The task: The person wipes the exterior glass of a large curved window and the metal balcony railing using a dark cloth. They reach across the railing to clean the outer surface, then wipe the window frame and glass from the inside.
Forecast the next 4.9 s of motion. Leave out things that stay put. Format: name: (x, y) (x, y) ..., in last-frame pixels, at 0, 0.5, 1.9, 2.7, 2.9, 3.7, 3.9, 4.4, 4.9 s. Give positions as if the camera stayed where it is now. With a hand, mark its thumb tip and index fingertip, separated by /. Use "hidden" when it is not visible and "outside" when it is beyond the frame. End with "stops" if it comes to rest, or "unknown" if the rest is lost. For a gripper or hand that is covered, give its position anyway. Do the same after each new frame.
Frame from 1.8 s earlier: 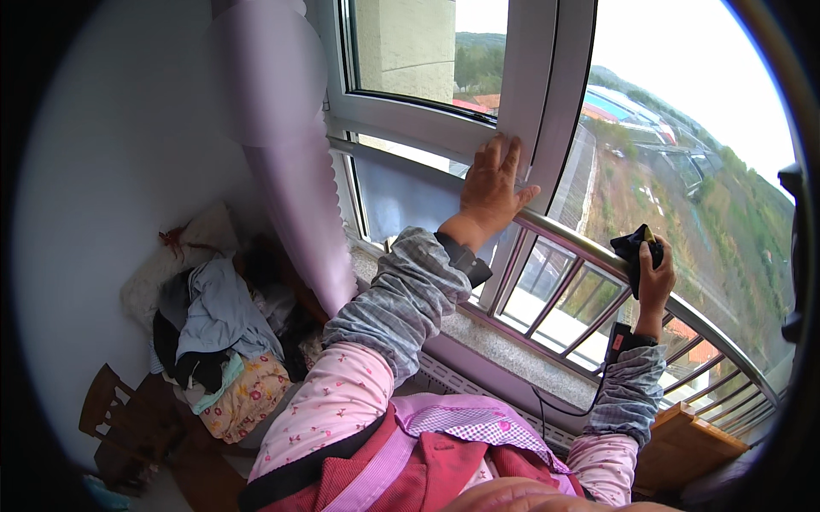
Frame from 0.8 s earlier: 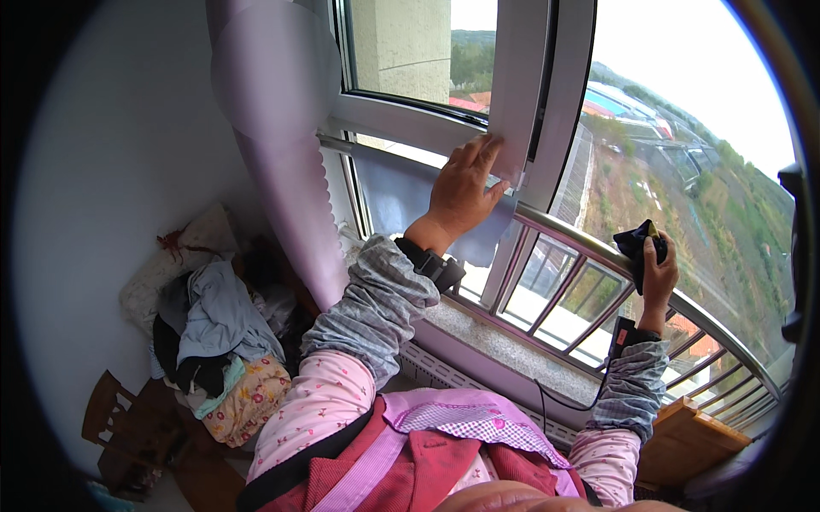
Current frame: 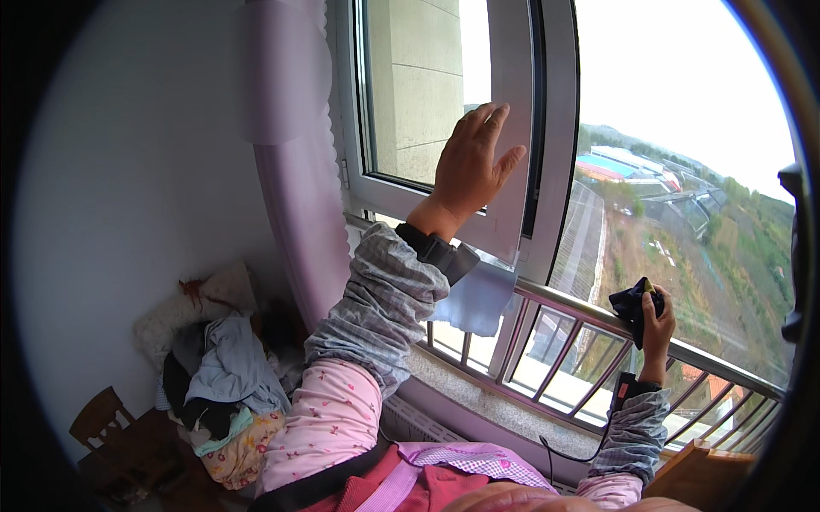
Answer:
white-framed window sash: (429, 102) (429, 102) (461, 87) (462, 79) (456, 81) (456, 77) (458, 79) (451, 76) (459, 78)
left hand: (521, 151)/(504, 108) (514, 117)/(494, 77) outside outside outside outside outside outside outside
right hand: (647, 296)/(651, 288) (653, 290)/(648, 291) (520, 184)/(522, 182) (509, 181)/(511, 178) (507, 184)/(509, 182) (506, 184)/(508, 183) (510, 188)/(512, 186) stops

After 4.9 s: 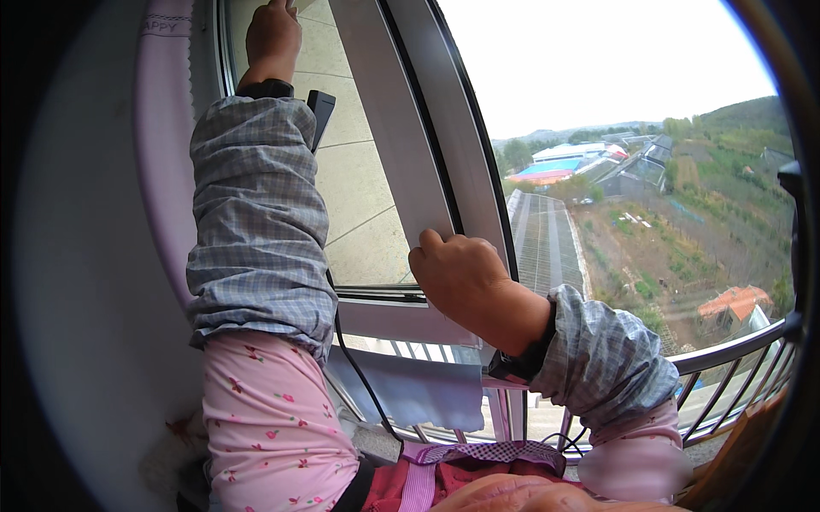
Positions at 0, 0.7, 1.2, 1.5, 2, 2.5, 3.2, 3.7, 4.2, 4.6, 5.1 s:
white-framed window sash: (331, 160) (344, 152) (340, 146) (345, 146) (345, 151) (342, 152) (335, 169) (345, 162) (341, 162) (342, 169) (340, 158)
left hand: (284, 9)/outside outside/(343, 6) outside outside outside/(353, 10) (321, 14)/(311, 19) (272, 20)/(269, 17) (318, 40)/(289, 17) (313, 7)/outside outside/(298, 6) (343, 19)/(336, 27)
right hand: (437, 269)/(438, 265) (437, 255)/(441, 251) (436, 248)/(439, 248) (435, 241)/(438, 241) (432, 244)/(436, 246) (433, 253)/(434, 253) (438, 289)/(442, 287) (455, 252)/(455, 250) (453, 263)/(455, 261) (460, 276)/(461, 271) (456, 252)/(456, 250)

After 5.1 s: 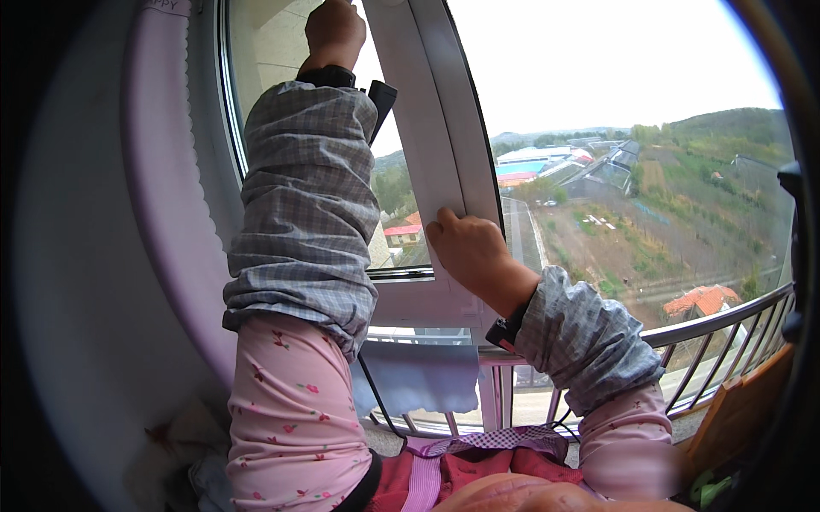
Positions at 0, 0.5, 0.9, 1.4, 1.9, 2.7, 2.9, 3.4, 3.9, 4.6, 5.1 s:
dark cloth with yellow sponge: hidden (450, 246) (520, 392) (419, 393) (358, 293) (420, 290) (348, 286) (307, 290) (444, 362) (502, 255) (421, 128)
white-framed window sash: (331, 147) (343, 229) stops
left hand: (344, 10)/(336, 18) (386, 99)/(370, 82) (472, 410)/(484, 400) (431, 396)/(436, 392) (378, 299)/(343, 278) (410, 300)/(396, 266) (357, 291)/(329, 269) (316, 291)/(295, 277) (450, 367)/(444, 332) (448, 349)/(430, 311) (438, 319)/(418, 284)
right hand: (445, 241)/(446, 239) (454, 247)/(455, 237) (510, 392)/(516, 367) (485, 414)/(479, 392) (596, 306)/(595, 295) (606, 306)/(604, 298) (606, 309)/(603, 298) (605, 311)/(602, 302) (565, 332)/(566, 310) (510, 269)/(504, 230) (438, 144)/(413, 123)

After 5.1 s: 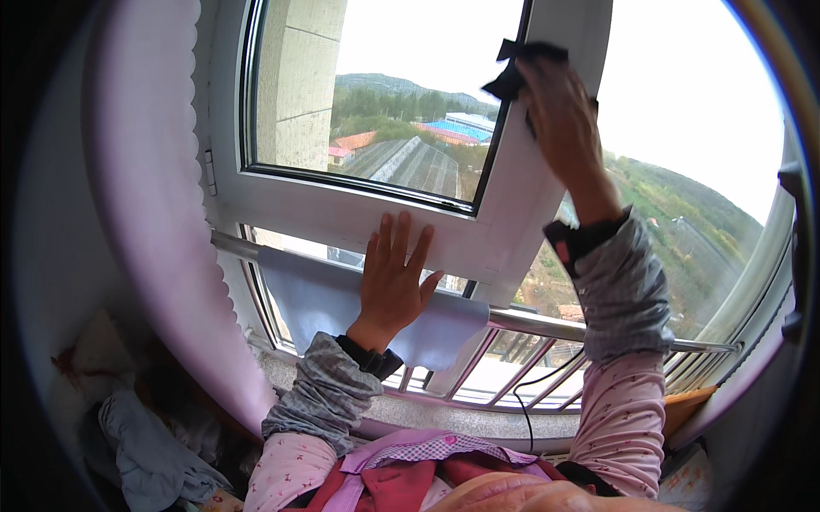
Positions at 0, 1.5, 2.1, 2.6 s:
dark cloth with yellow sponge: (528, 70) (582, 22) (556, 153) (516, 263)
left hand: (436, 273)/(429, 228) (463, 267)/(462, 223) (461, 263)/(461, 219) (448, 253)/(449, 213)
right hand: (533, 94)/(524, 61) (607, 3)/outside (592, 34)/(573, 18) (535, 271)/(520, 253)

